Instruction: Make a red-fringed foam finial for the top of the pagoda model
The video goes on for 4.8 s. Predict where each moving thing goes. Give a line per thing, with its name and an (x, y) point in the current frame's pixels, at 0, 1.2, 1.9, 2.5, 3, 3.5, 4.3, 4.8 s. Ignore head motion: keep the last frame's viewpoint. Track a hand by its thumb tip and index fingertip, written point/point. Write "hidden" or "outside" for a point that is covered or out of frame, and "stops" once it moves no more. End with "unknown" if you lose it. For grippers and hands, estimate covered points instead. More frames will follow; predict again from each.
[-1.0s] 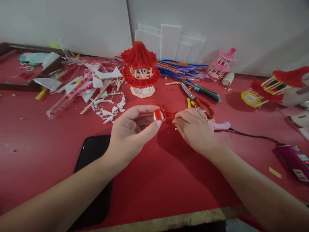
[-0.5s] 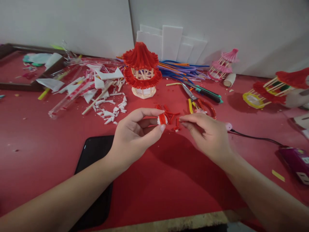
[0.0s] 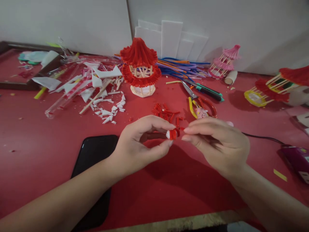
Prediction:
red-fringed white foam finial: (172, 134) (173, 137) (174, 140) (174, 137) (175, 137) (179, 139) (180, 145) (179, 145)
short red pipe cleaner piece: (182, 129) (179, 132) (186, 134) (182, 137) (181, 135) (184, 139) hidden hidden
left hand: (169, 143)/(174, 130) (173, 147)/(176, 133) (174, 150)/(176, 137) (173, 149)/(182, 133) (174, 150)/(182, 131) (174, 150)/(181, 134) (176, 155)/(179, 137) (176, 155)/(177, 134)
right hand: (184, 137)/(185, 134) (183, 131)/(177, 125) (193, 138)/(194, 141) (188, 141)/(186, 146) (187, 142)/(185, 145) (183, 147)/(183, 138) (182, 150)/(182, 141) (179, 153)/(181, 132)

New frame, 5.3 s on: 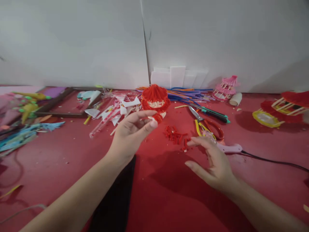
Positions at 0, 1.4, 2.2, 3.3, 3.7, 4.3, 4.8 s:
red-fringed white foam finial: (156, 119) (150, 68) (186, 155) (185, 153) (183, 154) (186, 160) (184, 157)
short red pipe cleaner piece: hidden hidden hidden (187, 152) (188, 157) (190, 160) (190, 160)
left hand: (157, 122)/(154, 113) (151, 72)/(150, 66) (181, 153)/(182, 150) (185, 157)/(182, 153) (186, 162)/(179, 153) (188, 172)/(182, 155) (187, 165)/(180, 155)
right hand: (187, 163)/(191, 141) (190, 155)/(187, 145) (191, 140)/(186, 142) (196, 159)/(185, 159) (195, 159)/(194, 148) (196, 160)/(200, 146) (198, 159)/(202, 143)

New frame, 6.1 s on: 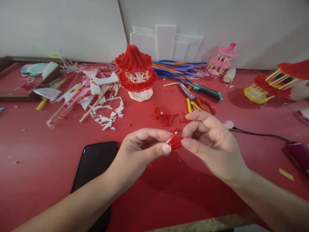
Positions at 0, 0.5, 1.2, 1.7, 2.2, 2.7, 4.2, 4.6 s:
red-fringed white foam finial: (175, 143) (179, 156) (175, 145) (174, 148) (177, 159) (175, 147) (174, 148) (170, 142)
left hand: (174, 148)/(169, 137) (177, 159)/(175, 142) (172, 145)/(170, 139) (173, 148)/(171, 140) (176, 158)/(176, 150) (174, 147)/(168, 139) (173, 144)/(169, 134) (167, 136)/(166, 137)
right hand: (181, 141)/(188, 120) (179, 156)/(174, 127) (183, 147)/(180, 143) (181, 151)/(183, 145) (181, 163)/(188, 150) (181, 146)/(180, 139) (179, 153)/(174, 143) (182, 150)/(181, 128)

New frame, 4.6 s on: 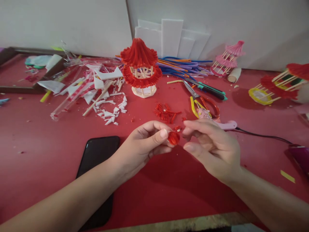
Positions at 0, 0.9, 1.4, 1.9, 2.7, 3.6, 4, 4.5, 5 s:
red-fringed white foam finial: (174, 138) (177, 137) (178, 143) (102, 28) (129, 30) (131, 33) (131, 32) (174, 94) (163, 119)
left hand: (171, 132)/(169, 134) (178, 142)/(178, 133) (182, 148)/(180, 140) (118, 44)/(101, 17) (134, 28)/(134, 27) (135, 34)/(136, 31) (132, 30)/(133, 26) (167, 89)/(167, 85) (160, 117)/(159, 113)
right hand: (185, 146)/(186, 124) (178, 146)/(174, 130) (179, 149)/(175, 138) (179, 145)/(179, 125) (181, 140)/(175, 130) (180, 140)/(174, 132) (179, 140)/(173, 132) (186, 132)/(179, 120) (185, 132)/(191, 140)

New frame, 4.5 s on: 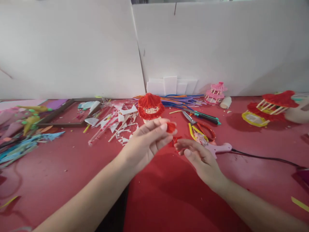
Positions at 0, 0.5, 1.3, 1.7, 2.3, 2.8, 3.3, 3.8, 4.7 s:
red-fringed white foam finial: (170, 128) (167, 142) (169, 146) (173, 148) (180, 162) (181, 162) (181, 163) (181, 165) (168, 143)
pink hot glue gun: (212, 149) (212, 149) (223, 156) (221, 159) stops
left hand: (166, 125)/(166, 123) (165, 141)/(164, 138) (169, 145)/(167, 142) (172, 149)/(172, 144) (183, 172)/(180, 151) (181, 164)/(181, 152) (180, 163)/(181, 154) (184, 166)/(185, 157) (166, 142)/(167, 138)
right hand: (183, 152)/(178, 143) (183, 152)/(190, 160) (235, 154)/(217, 150) (211, 138)/(208, 135) (188, 165)/(181, 154) (186, 165)/(182, 156) (188, 165)/(184, 160) (198, 158)/(195, 162) (179, 186)/(177, 185)

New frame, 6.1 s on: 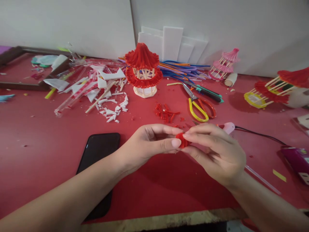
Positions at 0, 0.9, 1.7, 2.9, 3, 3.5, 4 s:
red-fringed white foam finial: (182, 140) (181, 141) (172, 125) (167, 120) (168, 122) (179, 141) (182, 146)
left hand: (183, 144)/(184, 136) (183, 153)/(184, 132) (174, 129)/(175, 117) (164, 120)/(166, 114) (167, 122)/(169, 116) (182, 148)/(182, 123) (184, 152)/(185, 128)
right hand: (184, 147)/(183, 140) (189, 147)/(190, 141) (195, 132)/(195, 146) (176, 154)/(165, 158) (170, 157)/(173, 162) (181, 154)/(181, 131) (185, 152)/(179, 139)

